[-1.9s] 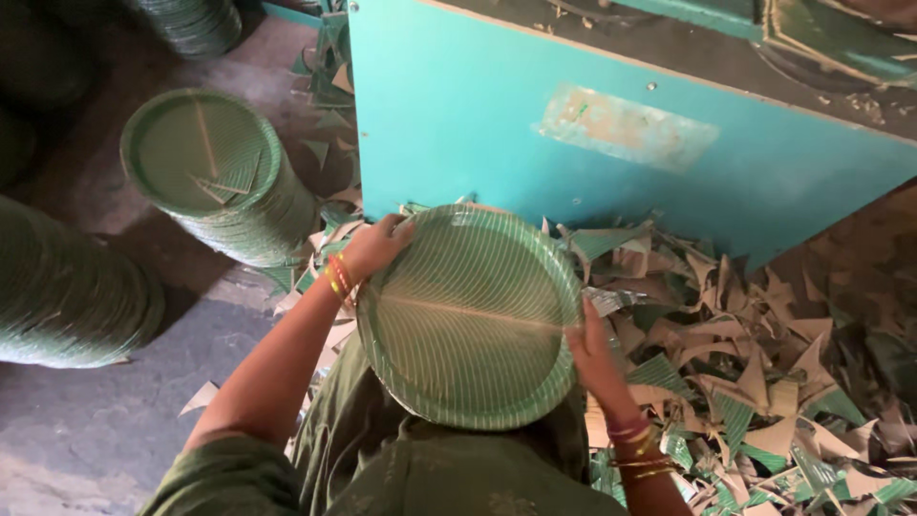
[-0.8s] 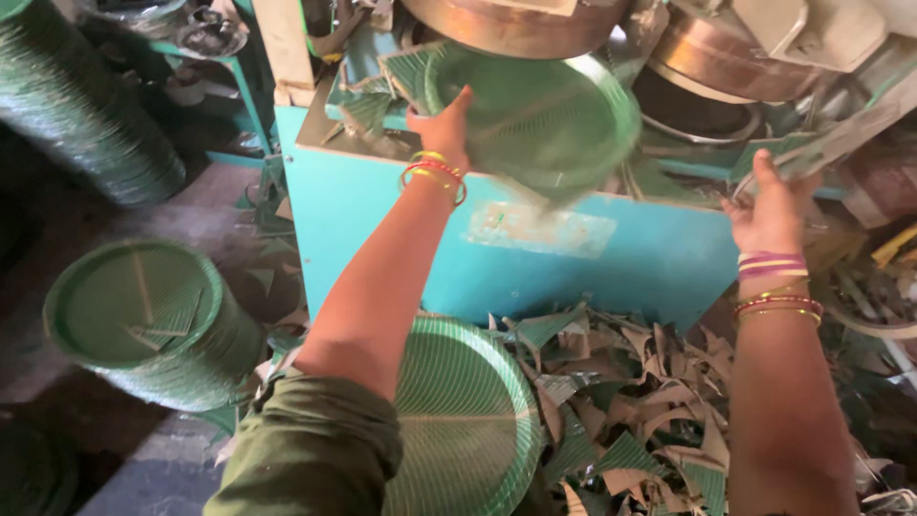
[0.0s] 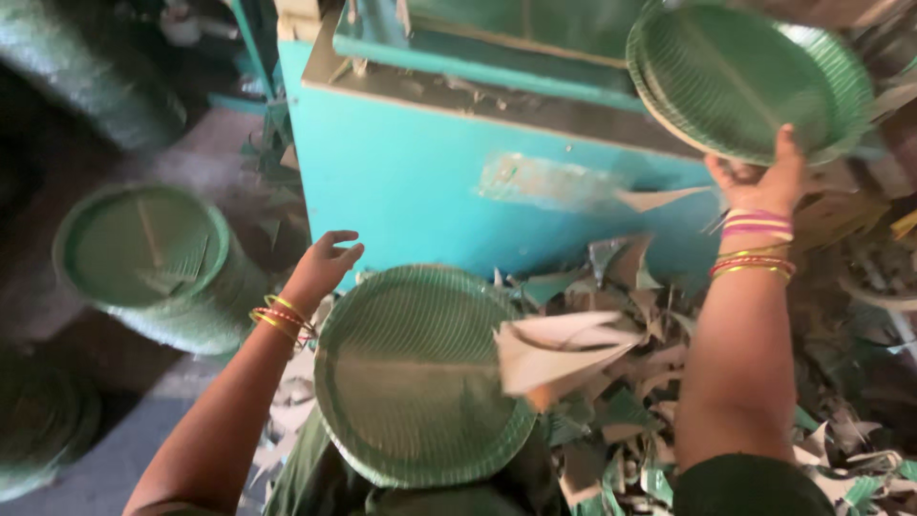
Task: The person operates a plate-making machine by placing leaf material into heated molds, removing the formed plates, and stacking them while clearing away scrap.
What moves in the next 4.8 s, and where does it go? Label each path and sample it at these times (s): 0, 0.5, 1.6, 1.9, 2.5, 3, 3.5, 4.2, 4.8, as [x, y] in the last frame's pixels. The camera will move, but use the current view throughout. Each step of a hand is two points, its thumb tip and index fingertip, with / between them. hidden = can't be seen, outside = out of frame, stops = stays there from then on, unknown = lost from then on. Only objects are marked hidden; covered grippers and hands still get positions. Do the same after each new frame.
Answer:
stack of green leaf-pattern plates: [427, 377] [427, 377] [376, 347] [355, 340] [461, 366] [447, 371] [474, 399] [451, 386] [451, 386]
green leaf-pattern plate: hidden hidden [498, 438] [499, 431] [839, 373] [468, 344] [398, 323] [452, 386] [452, 386]
green leaf-pattern plate: [748, 83] [461, 244] [348, 341] [326, 337] [458, 362] hidden hidden hidden hidden
left hand: [363, 247]/[356, 234] [362, 254]/[341, 221] [278, 352]/[281, 301] [278, 342]/[264, 298] [368, 340]/[351, 290] [365, 333]/[348, 299] [231, 283]/[236, 282] [362, 185]/[338, 148] [477, 110]/[471, 96]
right hand: [787, 130]/[778, 134] [573, 288]/[551, 265] outside [515, 513]/[533, 505] [857, 477]/[863, 490] [563, 341]/[570, 315] [559, 382]/[555, 359] [604, 240]/[617, 207] [780, 113]/[810, 120]

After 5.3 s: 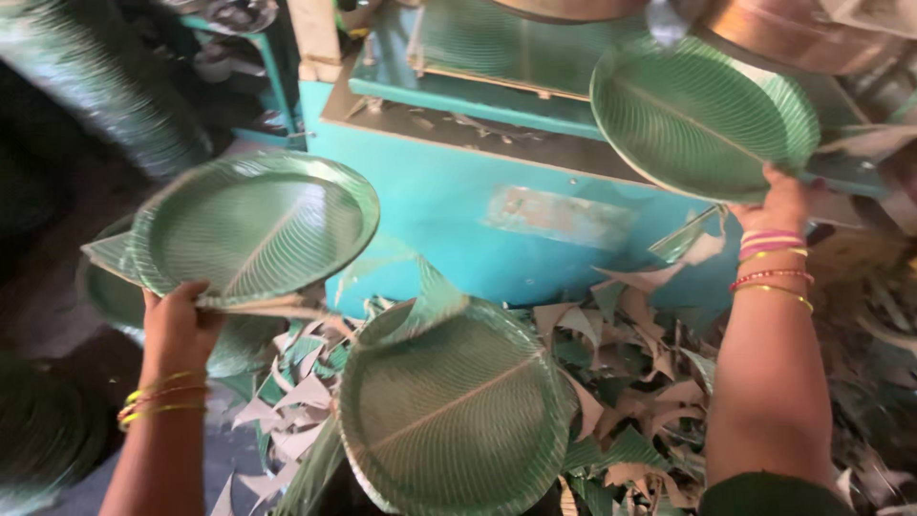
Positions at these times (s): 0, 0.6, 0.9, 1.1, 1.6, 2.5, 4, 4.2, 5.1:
stack of green leaf-pattern plates: [453, 410] [453, 410] [453, 410] [453, 410] [453, 410] [22, 413] [167, 426] stops
green leaf-pattern plate: [255, 229] [417, 298] hidden hidden hidden hidden hidden hidden hidden
green leaf-pattern plate: [702, 120] [441, 246] [475, 261] [519, 258] [488, 359] [111, 380] hidden hidden hidden
green leaf-pattern plate: hidden hidden hidden hidden hidden hidden hidden [551, 82] [477, 362]
green corner offcut: [112, 255] [287, 202] [231, 208] [350, 222] hidden hidden hidden hidden hidden
left hand: [217, 287]/[201, 260] [287, 249]/[309, 233] [269, 224]/[289, 218] [352, 249]/[368, 250] [405, 256]/[356, 227] outside [469, 163]/[462, 155] [506, 75]/[457, 114] [401, 331]/[404, 311]
right hand: [768, 164]/[795, 158] [532, 260]/[540, 212] [568, 275]/[568, 244] [600, 292]/[601, 270] [580, 358]/[587, 317] [209, 324]/[211, 294] [722, 256]/[728, 239] [791, 182]/[818, 170] [791, 163]/[815, 166]

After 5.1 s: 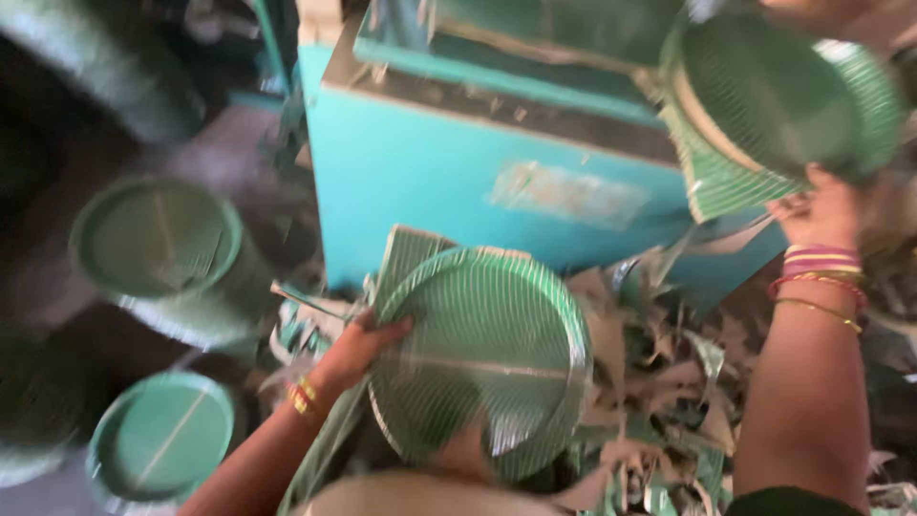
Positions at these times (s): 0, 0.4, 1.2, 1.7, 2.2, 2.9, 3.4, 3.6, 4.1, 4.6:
green leaf-pattern plate: [480, 361] [472, 378] hidden hidden hidden hidden hidden hidden hidden hidden
green leaf-pattern plate: [781, 100] [518, 343] [541, 372] [530, 353] [482, 348] hidden hidden hidden hidden hidden
green plate with brown underside: [430, 499] [430, 499] [430, 499] [461, 476] [468, 424] [438, 397] [464, 406] stops
long green trimming strip: hidden [601, 195] [601, 195] [601, 195] [601, 195] [601, 195] [626, 167] [649, 189] hidden hidden
left hand: [402, 327]/[405, 305] [397, 340]/[400, 321] [371, 271]/[362, 267] outside/[391, 440] outside/[379, 443] [378, 405]/[344, 350] [376, 421]/[361, 371] [380, 425]/[360, 369] [456, 258]/[422, 198] [534, 61]/[454, 87]
right hand: [820, 165]/[843, 168] [613, 346]/[621, 316] [626, 405]/[634, 370] [614, 393]/[619, 362] [584, 384]/[582, 358] [624, 328]/[619, 309] [668, 135]/[668, 136] [696, 184]/[691, 190] [777, 311]/[780, 298] [812, 160]/[825, 148]

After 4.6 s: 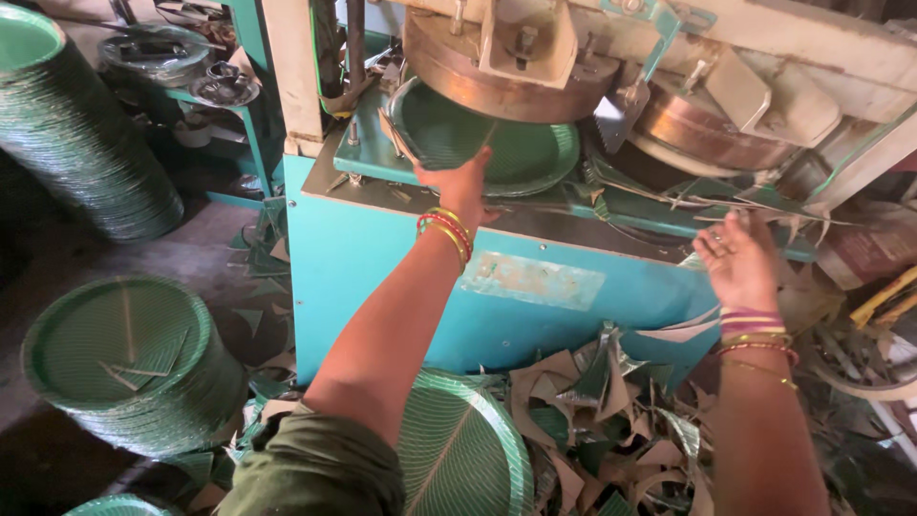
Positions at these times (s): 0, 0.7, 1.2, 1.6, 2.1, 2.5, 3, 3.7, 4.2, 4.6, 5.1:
green leaf-pattern plate: [484, 143] [313, 335] [423, 299] [445, 316] [529, 371] hidden hidden hidden hidden hidden hidden
green leaf-pattern plate: hidden [768, 192] [750, 152] [735, 200] [565, 374] [552, 369] [565, 333] [429, 441] [418, 451] [425, 455] [425, 455]
left hand: [485, 146]/[420, 167] [256, 368]/[235, 348] [357, 323]/[339, 289] [382, 334]/[368, 297] [466, 348]/[469, 309] [447, 265]/[458, 267] [453, 300]/[491, 318] [379, 366]/[365, 361] [352, 378]/[350, 376] [380, 322]/[367, 293] [496, 138]/[434, 159]
right hand: [733, 219]/[744, 208] [823, 252]/[868, 247] [896, 140]/outside [783, 244]/[805, 232] [637, 395]/[643, 369] [653, 366]/[655, 352] [643, 395]/[669, 375] [522, 436]/[532, 404] [525, 447]/[529, 415] [608, 382]/[595, 376] [718, 225]/[754, 216]

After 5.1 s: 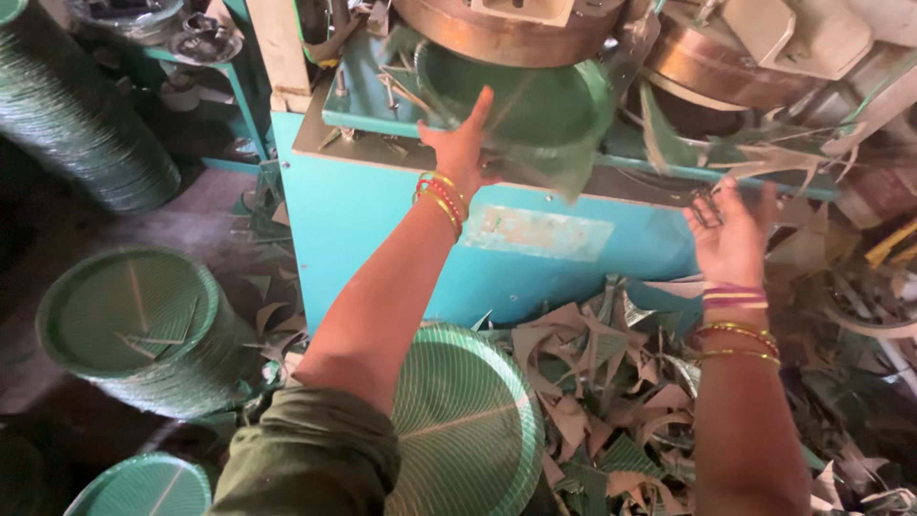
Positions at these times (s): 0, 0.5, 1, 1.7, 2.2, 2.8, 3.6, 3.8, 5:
green leaf-pattern plate: [516, 97] [440, 305] [467, 312] [588, 300] [594, 324] hidden hidden hidden hidden
green leaf-pattern plate: hidden [683, 147] [490, 339] [583, 312] [565, 355] [415, 421] [434, 414] stops
left hand: [488, 104]/[422, 130] [360, 294]/[355, 274] [386, 307]/[376, 281] [367, 221]/[365, 211] [468, 322]/[478, 276] [389, 288]/[382, 307] [351, 372]/[345, 355] [335, 351]/[334, 355] [437, 209]/[417, 193]
right hand: [728, 190]/[766, 179] [734, 201]/[793, 192] [597, 298]/[602, 277] [671, 341]/[685, 323] [664, 357]/[669, 341] [549, 393]/[553, 388] [689, 164]/[683, 176] [708, 179]/[702, 182] [655, 253]/[660, 238]

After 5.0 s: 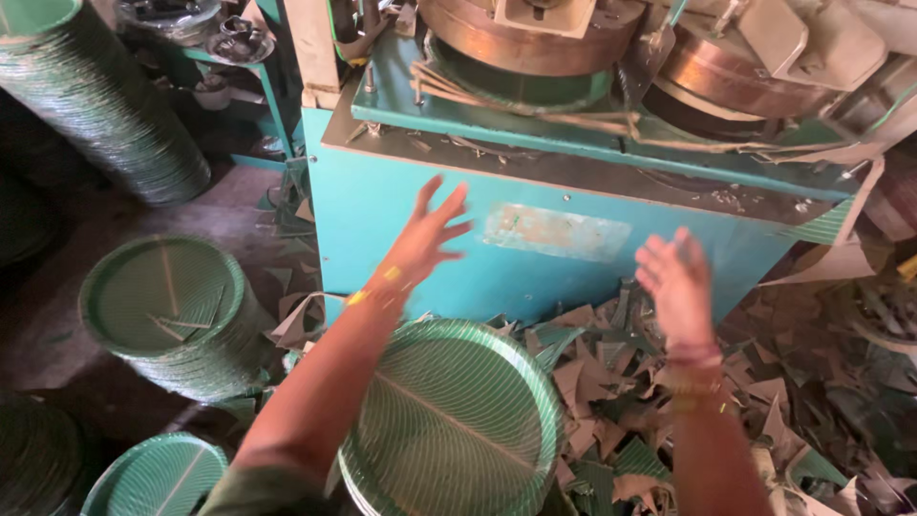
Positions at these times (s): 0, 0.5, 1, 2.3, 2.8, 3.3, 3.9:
green leaf-pattern plate: [519, 83] [534, 159] [406, 299] [610, 267] hidden hidden hidden
green leaf-pattern plate: hidden [721, 112] [709, 142] [619, 258] [449, 395] [458, 388] [481, 372]
left hand: [458, 196]/[438, 182] [456, 185]/[441, 168] [339, 301]/[323, 277] [355, 212]/[332, 213] [386, 324]/[368, 318] [381, 350]/[352, 329] [348, 355]/[352, 353]
right hand: [673, 245]/[678, 232] [746, 168]/[794, 178] [730, 218]/[732, 213] [619, 360]/[639, 342] [568, 374]/[562, 359] [704, 198]/[781, 167] [585, 374]/[592, 345]

